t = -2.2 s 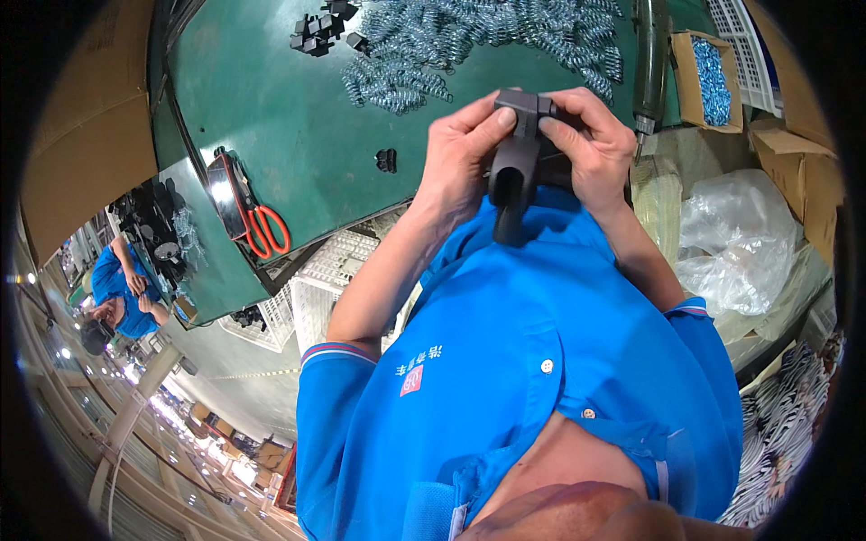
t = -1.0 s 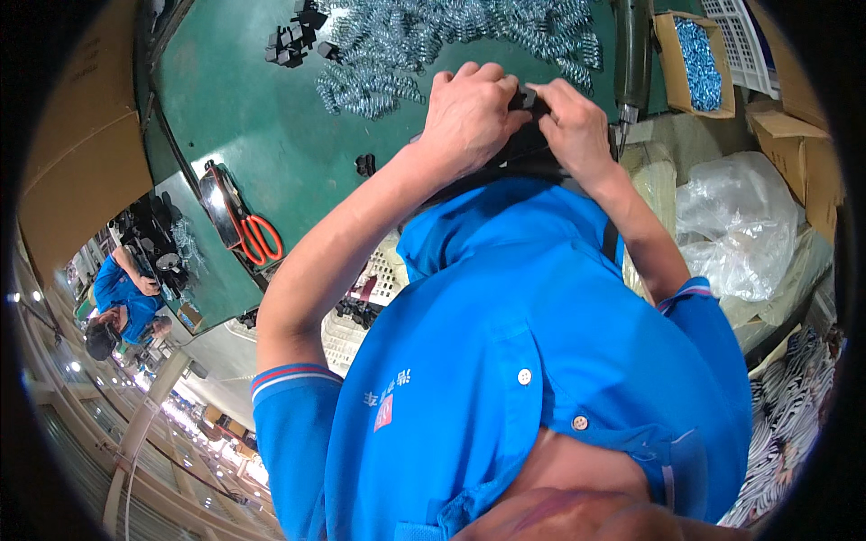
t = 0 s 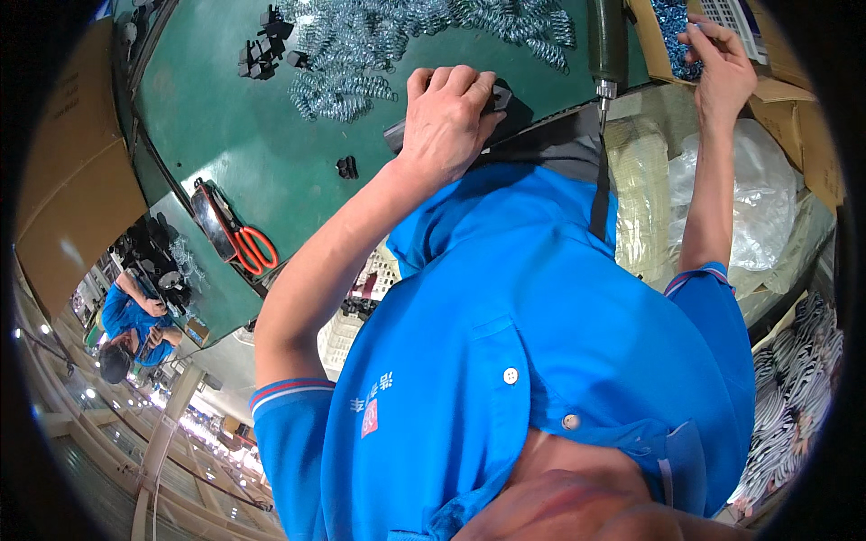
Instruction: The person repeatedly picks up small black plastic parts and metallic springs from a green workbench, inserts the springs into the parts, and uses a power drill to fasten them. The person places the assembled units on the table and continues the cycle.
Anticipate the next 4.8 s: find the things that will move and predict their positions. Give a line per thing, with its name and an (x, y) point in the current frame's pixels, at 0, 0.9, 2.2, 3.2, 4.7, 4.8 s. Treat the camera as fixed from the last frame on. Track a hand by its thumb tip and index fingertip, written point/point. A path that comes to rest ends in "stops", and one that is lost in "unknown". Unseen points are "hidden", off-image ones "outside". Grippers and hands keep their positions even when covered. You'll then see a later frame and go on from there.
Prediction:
small blue screw: (691, 26) (595, 135) (605, 138) hidden hidden hidden
left hand: (497, 115)/(494, 77) (491, 122)/(488, 84) (498, 130)/(494, 90) (512, 132)/(496, 92) (498, 113)/(487, 84) (501, 113)/(486, 89)
right hand: (694, 26)/(697, 19) (591, 137)/(591, 140) (605, 141)/(606, 137) (526, 122)/(513, 101) (566, 64)/(568, 34) (586, 37)/outside

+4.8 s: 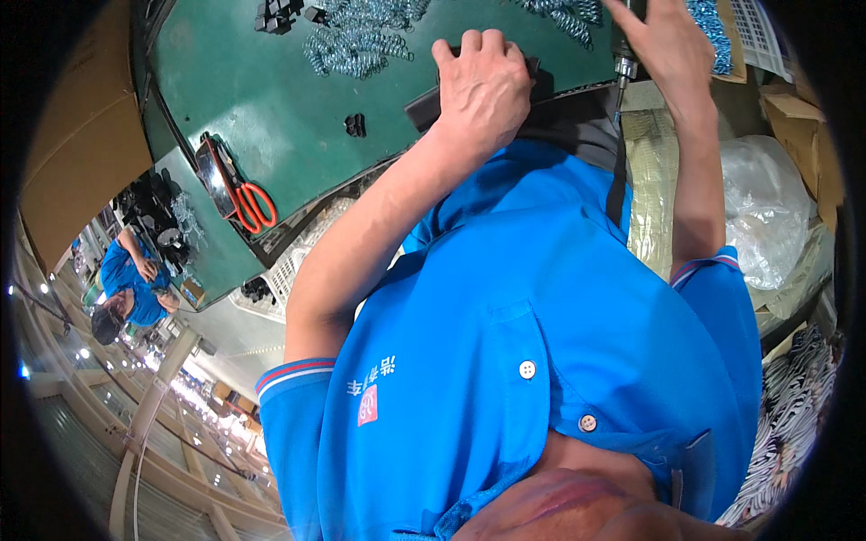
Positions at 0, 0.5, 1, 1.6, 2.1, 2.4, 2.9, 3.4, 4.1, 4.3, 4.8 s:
dark green electric screwdriver: (626, 27) (648, 17) outside outside outside outside stops
black plastic housing with oval plate: (530, 84) (535, 82) (535, 83) (532, 82) (531, 86) (446, 109) hidden hidden hidden hidden hidden
small blue screw: hidden (598, 121) (515, 64) (528, 62) hidden hidden hidden hidden hidden hidden hidden
left hand: (521, 84)/(508, 59) (527, 81)/(514, 58) (531, 80)/(518, 60) (526, 81)/(517, 63) (525, 88)/(515, 55) (442, 126)/(424, 85) (319, 107)/(292, 89) outside (408, 21)/outside outside outside
right hand: (615, 17)/outside outside outside outside outside (631, 7)/outside (707, 27)/(711, 27) (705, 23)/(709, 27) (752, 64)/(750, 56) (736, 53)/(733, 52) (650, 132)/(647, 121)

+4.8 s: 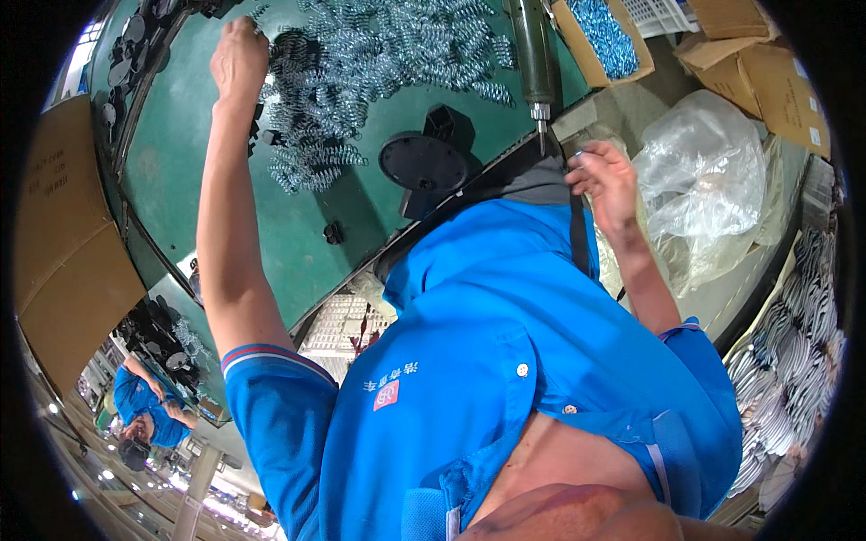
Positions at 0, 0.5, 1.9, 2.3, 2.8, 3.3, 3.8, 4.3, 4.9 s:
black plastic housing with oval plate: (425, 161) (425, 161) (425, 161) (425, 161) (425, 161) (425, 161) (438, 161) (434, 182) (436, 203)
small black plastic cap: hidden hidden (233, 58) (438, 119) (474, 135) (482, 138) (473, 115) (436, 117) (430, 141)
metal coil spring: (254, 19) (422, 116) (450, 119) (450, 119) (450, 119) (450, 119) (450, 116) hidden hidden
small blue screw: (578, 156) (545, 158) (543, 153) (543, 161) hidden hidden hidden hidden hidden
left hand: (256, 34)/(249, 28) (429, 125)/(426, 109) (241, 61)/(229, 52) (432, 129)/(446, 105) (458, 152)/(466, 51) (424, 149)/(403, 102) (431, 151)/(407, 115) (422, 177)/(432, 138) (425, 180)/(435, 148)
right hand: (586, 156)/(581, 147) (550, 163)/(542, 149) (546, 157)/(539, 138) (555, 160)/(544, 150) (488, 166)/(478, 117) (478, 159)/(480, 133) (472, 128)/(474, 108) (427, 128)/(440, 109) (442, 152)/(425, 133)

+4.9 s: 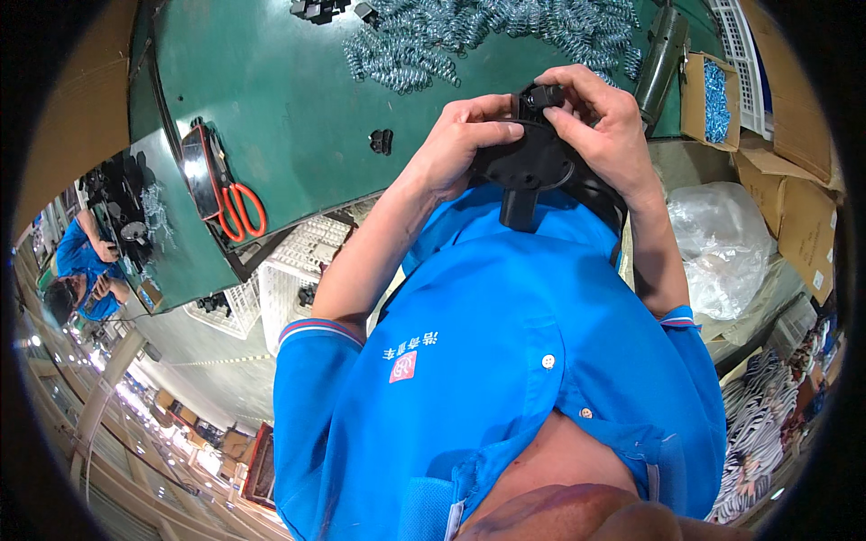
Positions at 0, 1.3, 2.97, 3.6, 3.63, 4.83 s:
dark green electric screwdriver: (660, 65) (660, 65) (705, 94) (684, 65) (683, 64) (705, 35)
black plastic housing with oval plate: (524, 158) (541, 172) (539, 118) (540, 119) stops
small black plastic cap: (543, 97) (544, 124) (536, 106) hidden hidden hidden
small blue screw: hidden hidden (611, 161) (559, 109) (557, 109) hidden
left hand: (520, 131)/(534, 107) (516, 141)/(524, 112) (529, 123)/(537, 91) (537, 119)/(540, 93) (537, 120)/(540, 93) (530, 124)/(538, 89)
right hand: (549, 114)/(543, 87) (549, 142)/(552, 117) (705, 104)/(691, 61) (635, 52)/(645, 30) (635, 51)/(645, 30) (669, 49)/(679, 41)

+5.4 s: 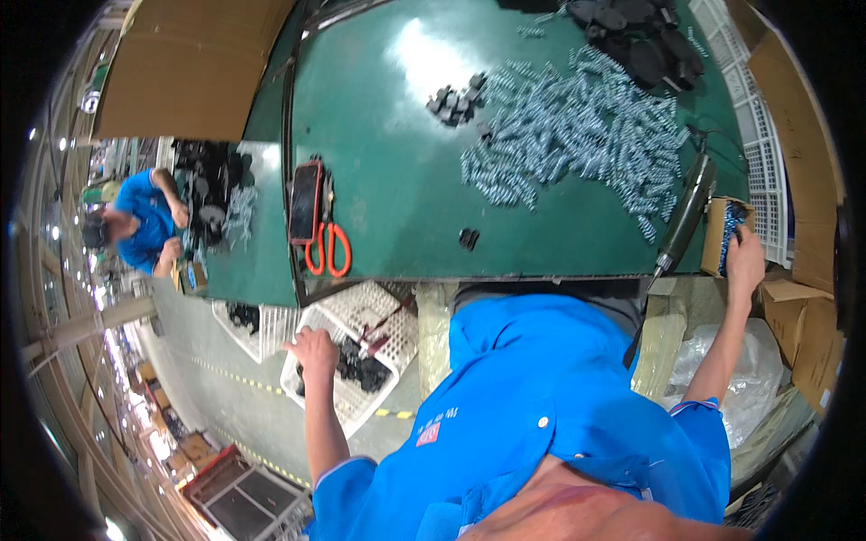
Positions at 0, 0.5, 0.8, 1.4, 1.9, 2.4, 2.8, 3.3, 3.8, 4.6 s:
black plastic housing with oval plate: hidden outside (536, 1) (561, 233) (570, 235) stops
small black plastic cap: hidden hidden hidden (486, 130) (486, 130) (486, 130) (486, 130) (478, 129) (560, 227) (582, 191)
left hand: (332, 341)/(325, 333) outside (524, 4)/outside (564, 198)/(585, 182) (523, 35)/(518, 36) (561, 176)/(566, 163) (554, 187)/(552, 159) (494, 139)/(477, 109) (558, 236)/(538, 177) (558, 228)/(544, 187)
right hand: (737, 235)/(743, 227) (733, 240)/(740, 239) (733, 249)/(736, 247) (740, 237)/(742, 234) (656, 310)/(656, 310) (642, 293)/(640, 291) (647, 292)/(653, 286) (667, 297)/(676, 286) (564, 244)/(573, 219) (574, 190)/(582, 180)

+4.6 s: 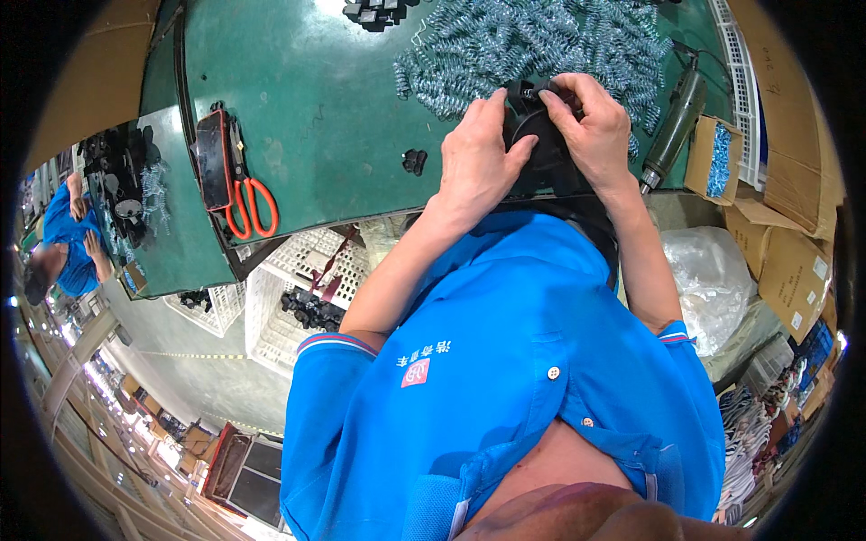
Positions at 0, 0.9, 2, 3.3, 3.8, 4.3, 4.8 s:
dark green electric screwdriver: (674, 124) (674, 124) (674, 124) (717, 165) (726, 157) (675, 139) (678, 141)
black plastic housing with oval plate: (539, 142) (540, 204) (542, 173) (544, 159) (549, 164) (540, 161) (524, 166)
small black plastic cap: (558, 97) (571, 157) (555, 144) (563, 146) (563, 156) (560, 150) (585, 159)
small blue screw: hidden hidden hidden (628, 213) (656, 192) (645, 199) (636, 204)
left hand: (526, 141)/(505, 92) (533, 166)/(550, 155) (547, 164)/(543, 134) (551, 169)/(542, 141) (549, 170)/(547, 144) (549, 166)/(542, 141) (572, 149)/(556, 151)
right hand: (545, 96)/(554, 85) (566, 169)/(574, 153) (571, 162)/(567, 146) (721, 157)/(719, 134) (708, 143)/(726, 126) (648, 136)/(688, 121) (564, 166)/(576, 148)

